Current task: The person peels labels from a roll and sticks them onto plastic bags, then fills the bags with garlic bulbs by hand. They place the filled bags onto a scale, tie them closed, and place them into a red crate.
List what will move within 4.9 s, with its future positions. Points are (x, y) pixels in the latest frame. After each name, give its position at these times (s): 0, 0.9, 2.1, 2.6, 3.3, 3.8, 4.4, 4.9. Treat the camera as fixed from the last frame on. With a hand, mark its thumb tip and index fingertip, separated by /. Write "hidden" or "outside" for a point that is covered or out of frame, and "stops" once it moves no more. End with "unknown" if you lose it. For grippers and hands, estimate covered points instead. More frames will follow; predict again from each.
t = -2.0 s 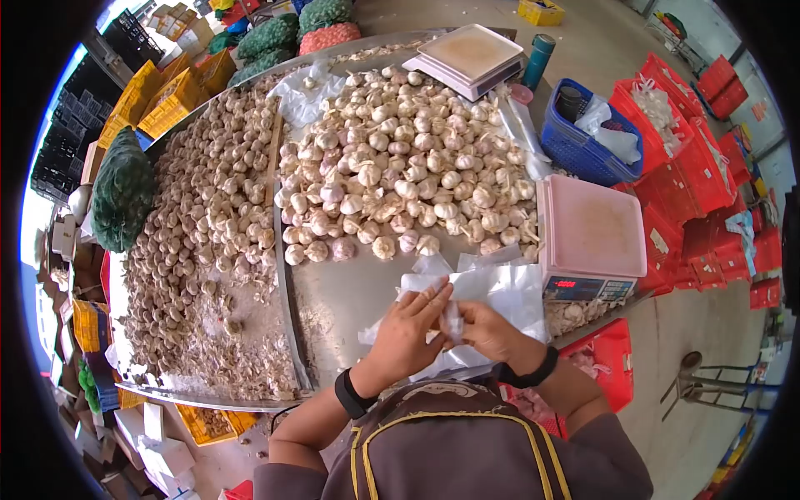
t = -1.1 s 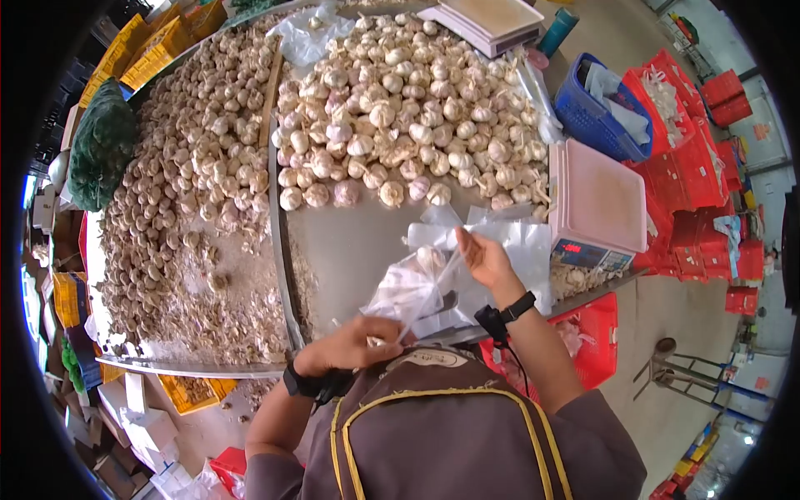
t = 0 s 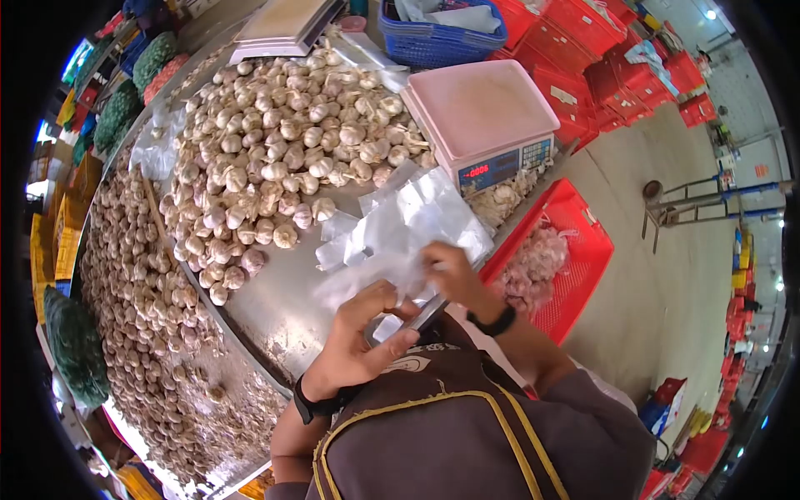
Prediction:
knotted plastic bag of garlic: (369, 281) (540, 247) stops
translucent plastic bag: (419, 222) (405, 235) (329, 260) (297, 260) (290, 309) (273, 304) (253, 233) (298, 263)
left hand: (411, 335)/(410, 314) (387, 301)/(389, 288) (294, 285)/(295, 279) (232, 301)/(224, 291) (250, 315)/(247, 312) (217, 310)/(227, 306) (208, 259)/(214, 254) (229, 284)/(229, 278)
right hand: (425, 270)/(424, 267) (439, 234)/(446, 232) (366, 270)/(358, 260) (312, 262)/(324, 273) (316, 277)/(301, 271) (291, 257)/(279, 258) (293, 163)/(283, 172) (351, 198)/(351, 211)

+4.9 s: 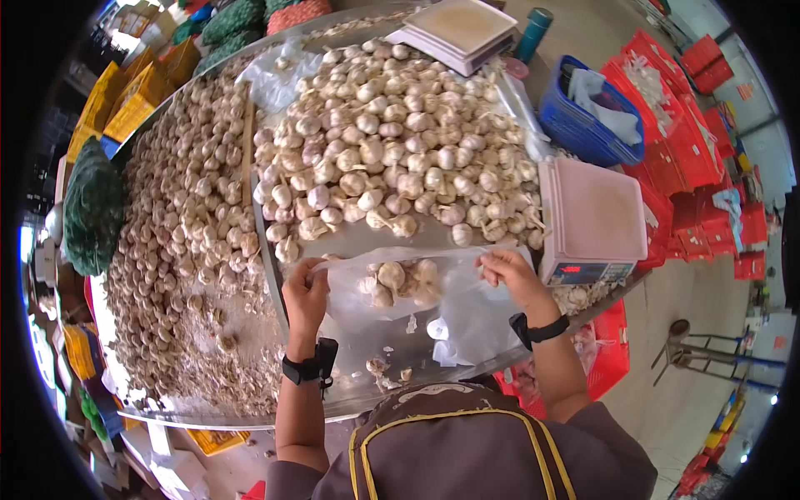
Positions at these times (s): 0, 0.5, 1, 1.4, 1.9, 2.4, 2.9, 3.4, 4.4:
translucent plastic bag: (402, 285) (598, 213) (599, 218) (597, 219) (602, 219) (623, 222) (642, 221) (474, 318) (438, 311)
garlic bulb: hidden hidden hidden (412, 226) (457, 240) (625, 213) hidden hidden hidden
left hand: (322, 271)/(324, 264) (554, 167)/(563, 157) (471, 206)/(448, 191) (425, 232)/(397, 204) (470, 240)/(457, 233) (621, 240)/(623, 211) (570, 210)/(576, 206) (504, 338)/(526, 297) (435, 337)/(448, 323)
right hand: (485, 256)/(476, 266) (701, 244)/(691, 237) (667, 242)/(663, 235) (664, 242)/(661, 235) (664, 241)/(660, 237) (673, 242)/(666, 238) (721, 219)/(710, 206) (486, 327)/(471, 322) (447, 331)/(436, 326)

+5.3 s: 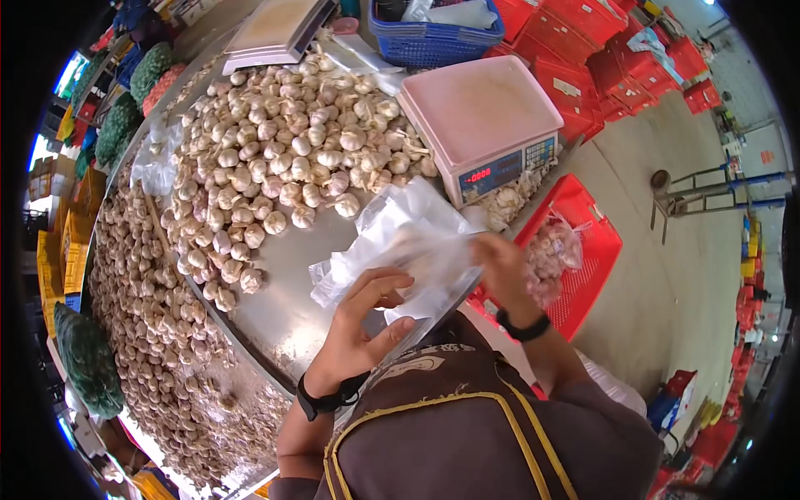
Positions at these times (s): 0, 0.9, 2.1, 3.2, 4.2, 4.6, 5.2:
translucent plastic bag: (428, 256) (558, 242) (558, 242) (558, 242) (558, 242) (558, 242) hidden
translucent plastic bag: (406, 219) (410, 254) (412, 254) (299, 315) (264, 355) (258, 333) (226, 252)
left hand: (414, 317)/(411, 289) (381, 306)/(384, 304) (378, 299)/(378, 295) (283, 295)/(290, 289) (239, 345)/(240, 348) (223, 333)/(230, 328) (200, 259)/(207, 252)
right hand: (476, 245)/(470, 246) (421, 239)/(421, 238) (405, 258)/(413, 255) (320, 282)/(321, 291) (289, 307)/(283, 306) (286, 273)/(280, 277) (265, 180)/(262, 182)

